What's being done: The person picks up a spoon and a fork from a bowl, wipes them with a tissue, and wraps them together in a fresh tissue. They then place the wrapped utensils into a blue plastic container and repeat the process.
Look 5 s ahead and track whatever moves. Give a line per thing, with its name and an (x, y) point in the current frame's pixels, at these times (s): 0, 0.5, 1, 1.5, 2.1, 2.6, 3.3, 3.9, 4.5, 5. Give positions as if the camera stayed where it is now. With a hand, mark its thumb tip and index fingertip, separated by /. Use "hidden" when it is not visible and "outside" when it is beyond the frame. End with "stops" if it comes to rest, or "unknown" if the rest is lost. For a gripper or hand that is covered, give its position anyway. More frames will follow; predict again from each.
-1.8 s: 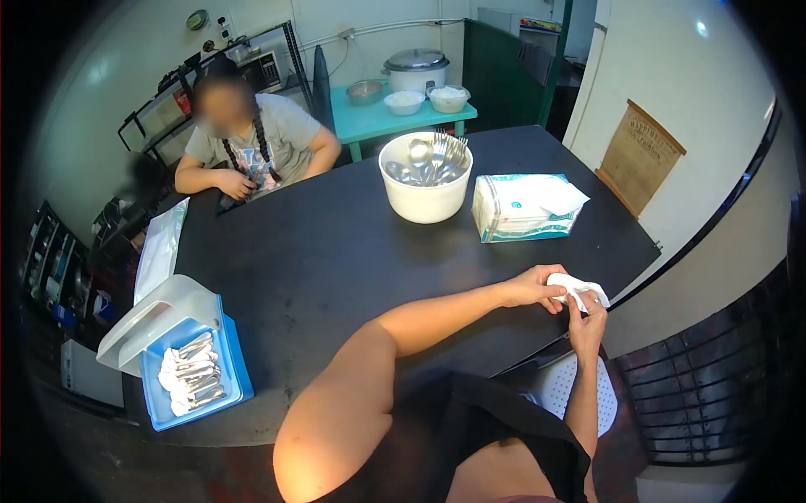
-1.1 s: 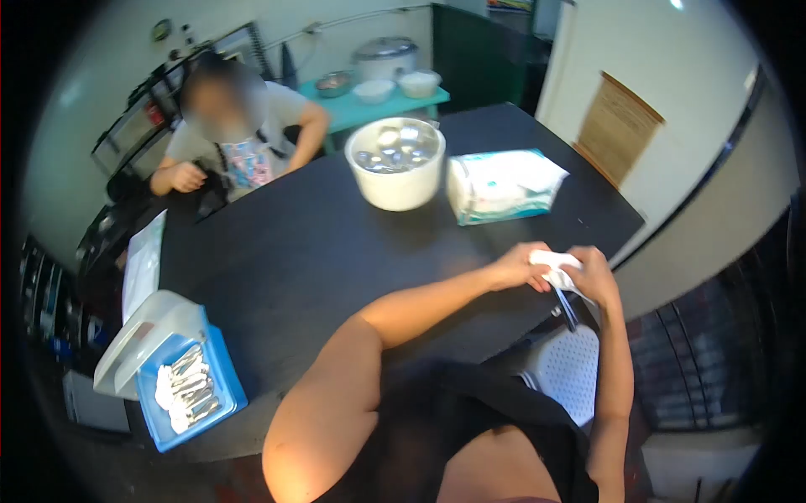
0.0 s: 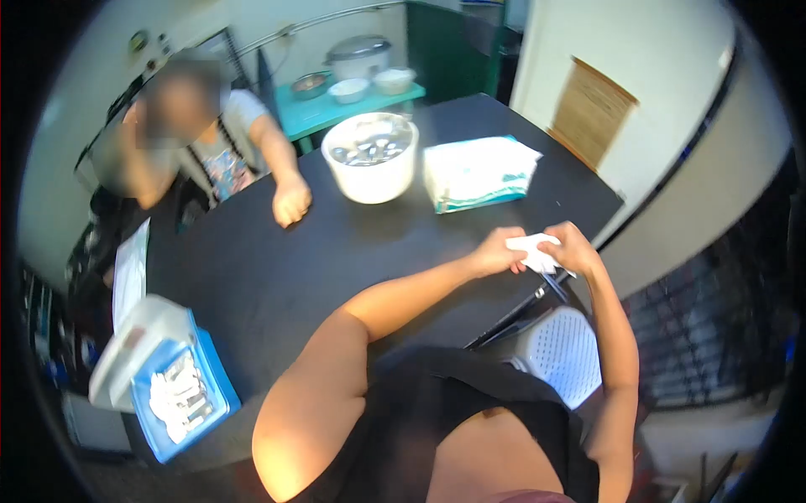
spoon and fork wrapped in white tissue: (540, 260) (517, 249) (525, 256) (535, 256) (539, 236) (545, 242) (539, 247) stops
left hand: (526, 251)/(528, 247) (524, 248)/(530, 236) (520, 246)/(531, 241) (525, 247)/(533, 243) (533, 245)/(533, 240) (536, 240)/(536, 240) (534, 246)/(538, 240) (541, 243)/(537, 248) (538, 239)/(533, 247) (533, 240)/(534, 244)
right hand: (541, 244)/(544, 242) (521, 244)/(522, 237) (535, 271)/(548, 235) (544, 254)/(549, 255) (548, 241)/(545, 246) (554, 243)/(548, 247) (555, 239)/(545, 249) (549, 246)/(544, 247) (537, 256)/(537, 257) (546, 236)/(540, 240)

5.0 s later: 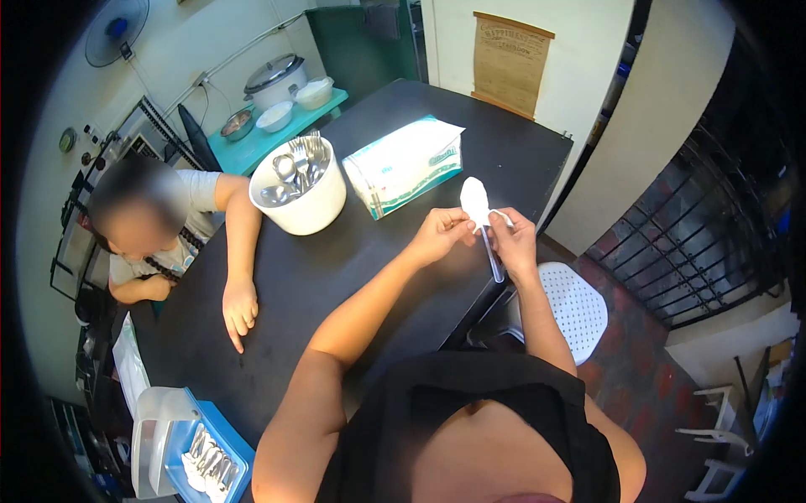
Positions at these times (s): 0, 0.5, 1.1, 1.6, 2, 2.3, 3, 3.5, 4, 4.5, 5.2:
spoon and fork wrapped in white tissue: (482, 223) (470, 216) (472, 220) (479, 224) (477, 223) (476, 221) (476, 221) (475, 225) (478, 228) (477, 231) (389, 354)
left hand: (476, 219)/(480, 222) (465, 216)/(468, 210) (476, 220)/(477, 210) (481, 222)/(483, 209) (479, 219)/(478, 210) (478, 215)/(479, 208) (473, 213)/(481, 218) (474, 216)/(481, 219) (480, 219)/(488, 228) (476, 234)/(478, 220) (383, 355)/(400, 371)
right hand: (489, 210)/(485, 216) (476, 206)/(475, 213) (491, 201)/(483, 212) (487, 219)/(485, 224) (494, 233)/(496, 223) (495, 230)/(488, 218) (487, 229)/(485, 216) (485, 230)/(484, 220) (492, 237)/(493, 229) (488, 232)/(490, 231) (374, 354)/(356, 335)

